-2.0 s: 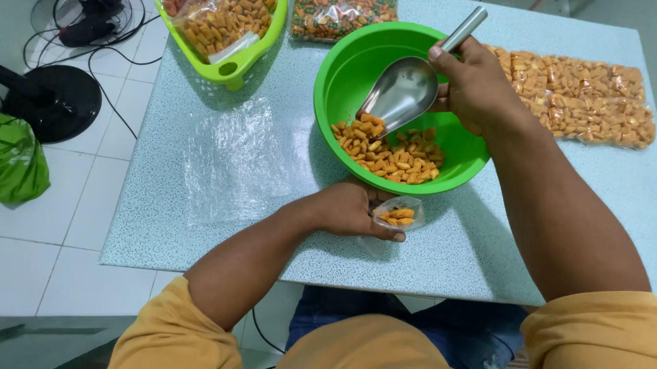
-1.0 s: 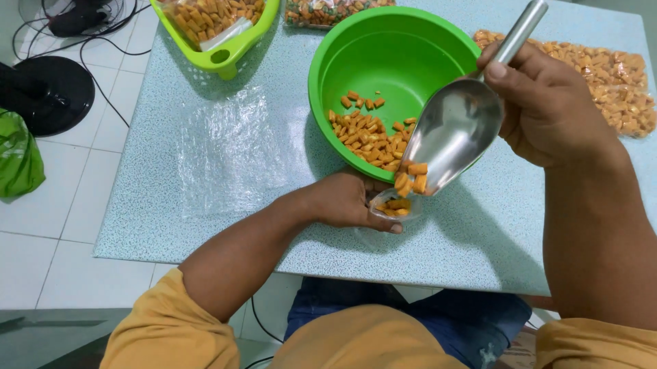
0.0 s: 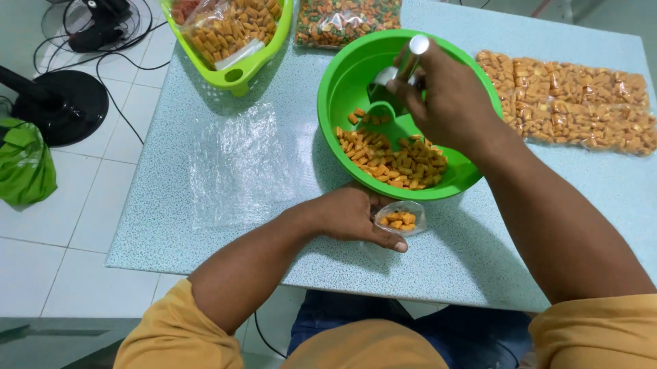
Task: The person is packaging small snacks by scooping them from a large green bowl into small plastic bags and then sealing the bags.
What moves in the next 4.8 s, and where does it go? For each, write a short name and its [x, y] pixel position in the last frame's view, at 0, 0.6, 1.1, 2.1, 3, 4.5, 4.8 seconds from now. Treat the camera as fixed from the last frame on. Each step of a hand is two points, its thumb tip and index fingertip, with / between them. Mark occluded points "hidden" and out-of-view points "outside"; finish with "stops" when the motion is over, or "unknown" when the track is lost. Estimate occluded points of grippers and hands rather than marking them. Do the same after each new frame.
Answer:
metal scoop: [394, 80] [421, 94] [414, 99] [406, 112] [456, 116] [423, 128] [423, 128]
small clear plastic bag of snacks: [399, 219] [401, 220] [401, 220] [402, 221] [400, 220] [433, 253] [454, 263]
left hand: [403, 248]/[405, 224] [404, 248]/[402, 225] [405, 250]/[404, 224] [405, 251]/[407, 223] [403, 249]/[404, 221] [442, 286]/[432, 265] [462, 289]/[460, 274]
right hand: [394, 84]/[400, 67] [442, 56]/[444, 56] [432, 62]/[431, 64] [418, 74]/[414, 73] [472, 70]/[471, 77] [459, 276]/[460, 260] [482, 279]/[478, 277]

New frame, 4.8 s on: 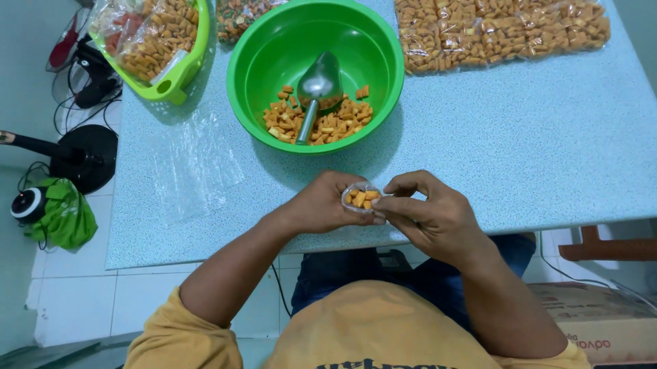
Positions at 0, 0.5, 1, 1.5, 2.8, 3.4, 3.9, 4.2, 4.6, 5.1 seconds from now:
metal scoop: [318, 87] [318, 87] [318, 87] [318, 87] [318, 87] [318, 87] [318, 87] [318, 87] [323, 81] [329, 37]
small clear plastic bag of snacks: [362, 199] [404, 220] [429, 215] [421, 194] [337, 206] [337, 204] [331, 196] [348, 196] [332, 195] [351, 152]
left hand: [380, 221]/[376, 208] [415, 235]/[417, 214] [431, 224]/[429, 215] [425, 206]/[416, 204] [342, 221]/[347, 201] [350, 218]/[347, 207] [344, 206]/[347, 188] [347, 211]/[346, 190] [335, 207]/[328, 173] [352, 177]/[343, 148]
right hand: [386, 207]/[380, 205] [428, 203]/[427, 197] [440, 189]/[433, 193] [450, 195]/[441, 174] [340, 192]/[338, 186] [337, 194]/[319, 175] [326, 201]/[334, 195] [350, 123]/[330, 106] [338, 109]/[319, 104] [338, 12]/[338, 7]

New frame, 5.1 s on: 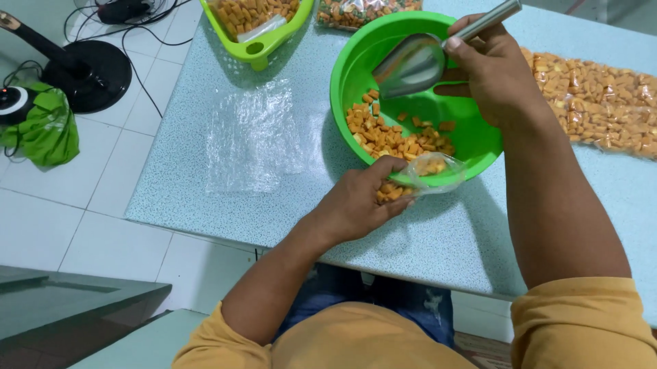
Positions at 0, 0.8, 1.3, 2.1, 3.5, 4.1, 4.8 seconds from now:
metal scoop: [426, 59] [412, 98] [475, 80] [493, 98] [432, 100] [470, 110] [415, 70]
small clear plastic bag of snacks: [416, 179] [405, 205] [393, 199] [398, 209] stops
left hand: [410, 204]/[407, 173] [396, 235]/[398, 199] [397, 223]/[401, 196] [395, 235]/[391, 220] [396, 237]/[395, 199] [394, 237]/[393, 200] [392, 238]/[387, 202]
right hand: [449, 41]/[451, 36] [437, 73]/[434, 70] [522, 50]/[521, 85] [538, 69]/[539, 62] [454, 66]/[451, 74] [504, 69]/[492, 69] [423, 64]/[427, 48]

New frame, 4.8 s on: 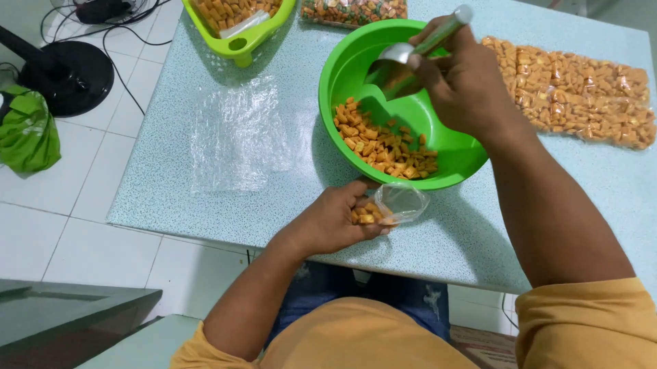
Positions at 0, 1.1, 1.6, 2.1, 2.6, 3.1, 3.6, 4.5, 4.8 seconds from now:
metal scoop: [402, 66] [415, 79] [467, 108] [445, 78] [395, 95] [416, 89] [442, 93] [437, 85] [422, 104]
right hand: [410, 60]/[413, 43] [444, 49]/[440, 59] [511, 64]/[493, 63] [466, 60]/[473, 46] [405, 89]/[405, 72] [442, 54]/[441, 55] [473, 54]/[465, 61] [450, 74]/[459, 57] [436, 88]/[436, 77]

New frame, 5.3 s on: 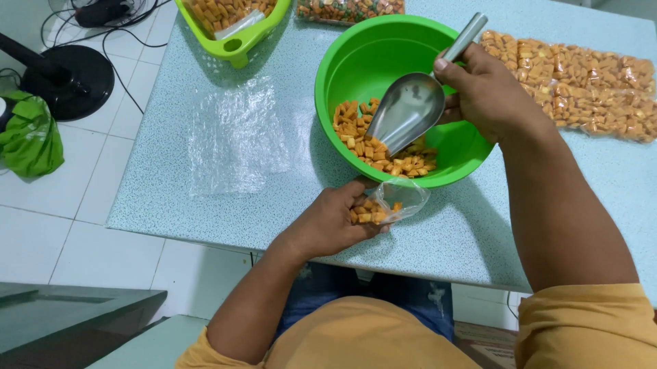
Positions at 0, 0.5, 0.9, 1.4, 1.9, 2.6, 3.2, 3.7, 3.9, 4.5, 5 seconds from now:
metal scoop: [416, 101] [425, 94] [458, 104] [469, 122] [411, 57] [414, 69] [454, 112] [442, 77] [420, 68] [407, 90] [416, 88]
right hand: [437, 63]/[434, 67] [446, 53]/[445, 60] [490, 53]/[482, 56] [517, 68]/[507, 56] [436, 25]/[444, 24] [439, 34]/[439, 44] [483, 64]/[476, 48] [477, 36]/[488, 28] [450, 35]/[459, 35] [425, 58]/[424, 56] [437, 53]/[436, 60]

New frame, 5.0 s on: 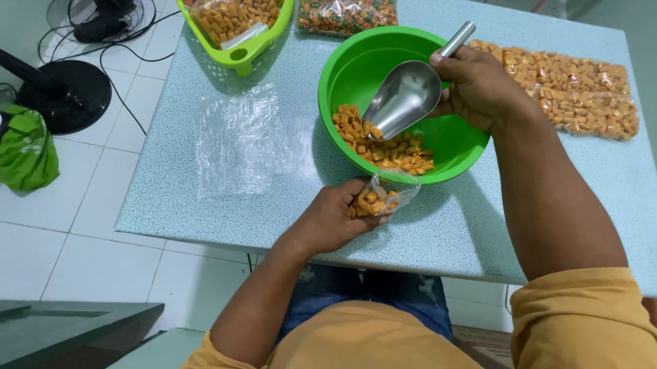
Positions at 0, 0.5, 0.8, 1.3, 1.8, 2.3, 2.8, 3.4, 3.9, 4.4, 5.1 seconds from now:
metal scoop: [413, 91] [450, 110] [418, 75] [390, 89] [422, 85] [458, 116] [412, 72] [404, 86] [434, 90] [429, 77] [400, 88]
right hand: [431, 58]/[430, 65] [485, 65]/[482, 45] [446, 41]/[453, 37] [409, 63]/[410, 61] [451, 54]/[450, 60] [500, 71]/[499, 55] [440, 45]/[441, 44] [430, 58]/[427, 65] [462, 55]/[459, 59] [463, 46]/[470, 42] [425, 62]/[423, 67]

